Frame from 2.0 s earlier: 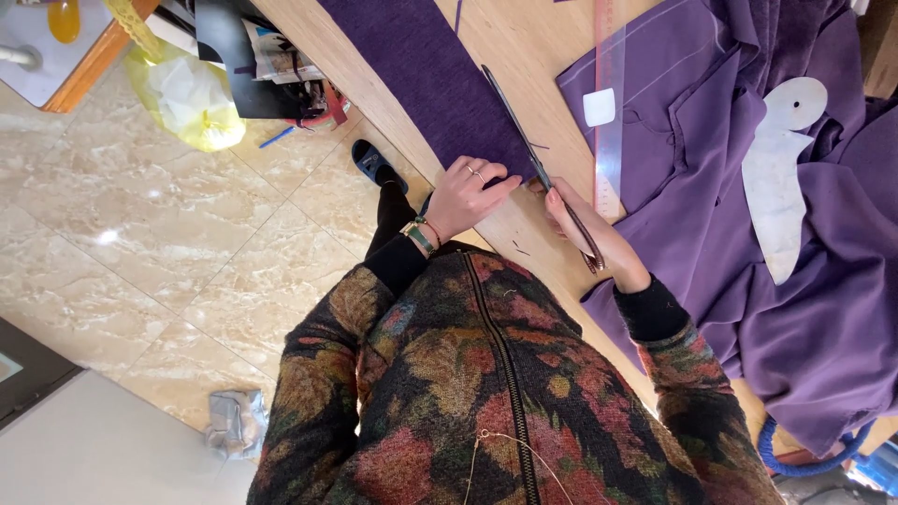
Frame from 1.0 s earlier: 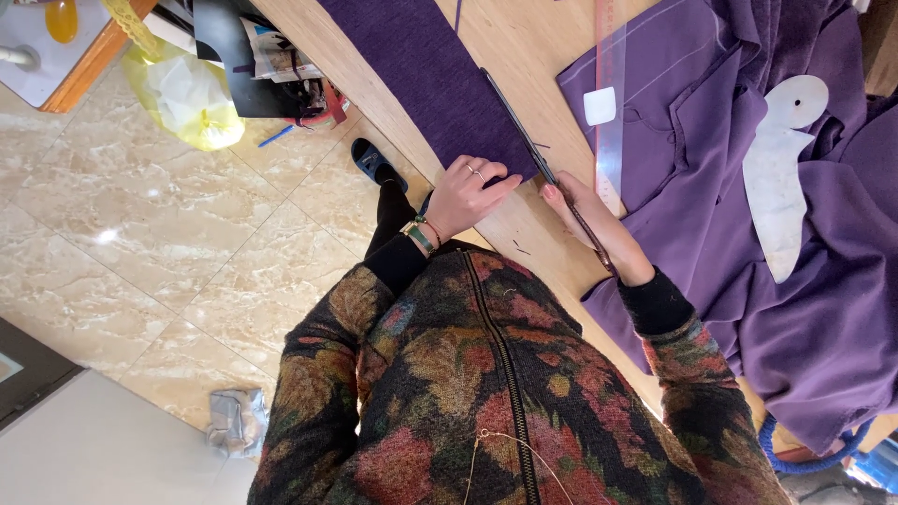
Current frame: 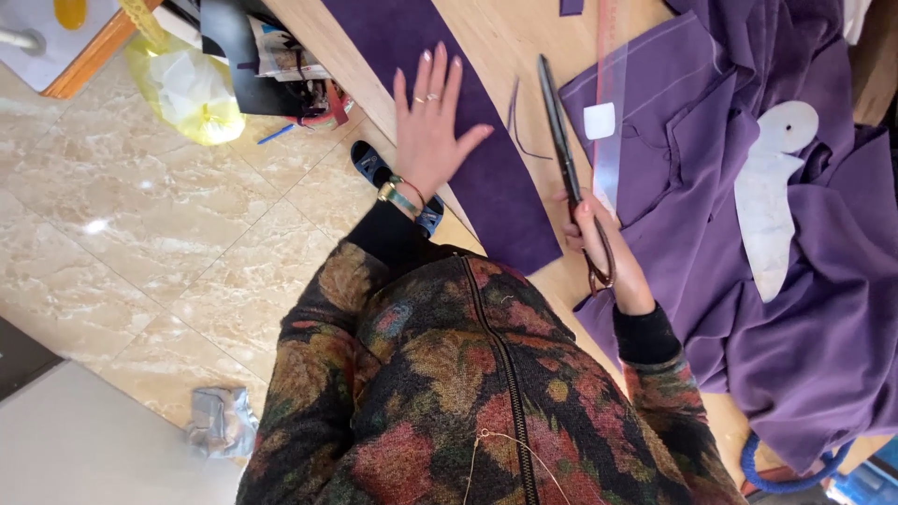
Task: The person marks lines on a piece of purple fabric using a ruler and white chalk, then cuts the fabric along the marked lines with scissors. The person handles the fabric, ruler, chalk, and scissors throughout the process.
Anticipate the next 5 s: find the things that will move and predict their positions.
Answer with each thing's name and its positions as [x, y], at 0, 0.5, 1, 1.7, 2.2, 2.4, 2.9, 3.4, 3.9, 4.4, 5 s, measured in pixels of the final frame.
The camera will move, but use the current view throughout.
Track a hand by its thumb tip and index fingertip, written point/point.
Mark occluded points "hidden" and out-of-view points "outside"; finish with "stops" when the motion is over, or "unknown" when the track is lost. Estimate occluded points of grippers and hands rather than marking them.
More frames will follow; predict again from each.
large tailor's scissors: [570, 175] [530, 161] [509, 139] [500, 124] [501, 129] [502, 127] [503, 128] [502, 127] [503, 126] [492, 109] [489, 103]
left hand: [497, 123]/[456, 56] [484, 140]/[479, 99] [481, 139]/[486, 102] [480, 142]/[491, 105] stops
right hand: [580, 198]/[551, 201] [545, 178]/[516, 183] [519, 147]/[495, 162] [503, 132]/[498, 154] [508, 134]/[503, 163] [509, 136]/[504, 164] [507, 134]/[503, 160] [506, 133]/[503, 160] [510, 131]/[496, 151] [489, 110]/[488, 141] [492, 105]/[486, 132]

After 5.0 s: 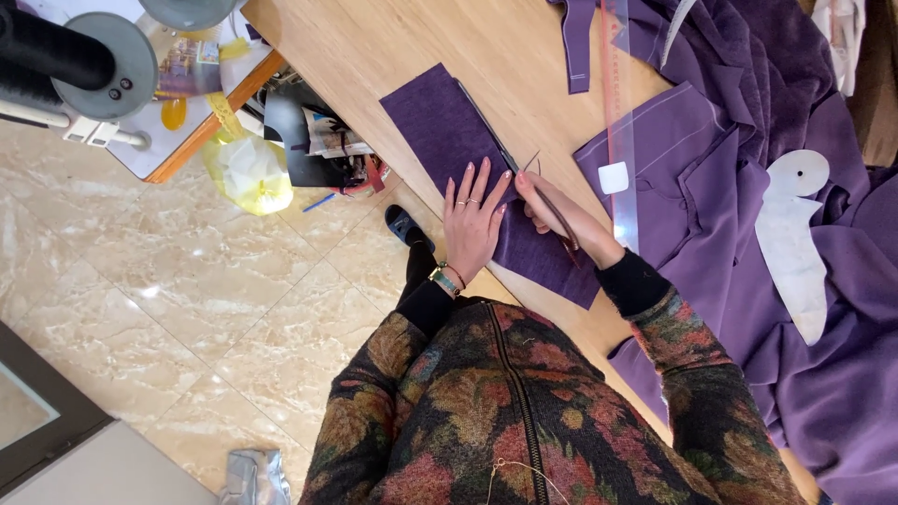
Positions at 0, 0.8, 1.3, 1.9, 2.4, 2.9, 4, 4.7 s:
large tailor's scissors: [514, 167] [512, 166] [504, 151] [504, 148] [500, 142] [625, 208] [716, 210] [716, 210]
dark purple fabric strip: [491, 187] [491, 187] [491, 187] [491, 187] [491, 187] [494, 186] [471, 90] [534, 138]
left hand: [505, 203]/[514, 173] [506, 204]/[514, 173] [506, 204]/[514, 175] [506, 204]/[515, 176] [507, 204]/[513, 176] [525, 199]/[503, 153] [388, 3]/outside [506, 155]/[527, 137]
right hand: [516, 168]/[512, 191] [514, 170]/[516, 195] [506, 158]/[505, 178] [503, 155]/[511, 183] [496, 147]/[506, 174] [601, 211]/[609, 209] [573, 222]/[602, 218] [555, 200]/[563, 203]

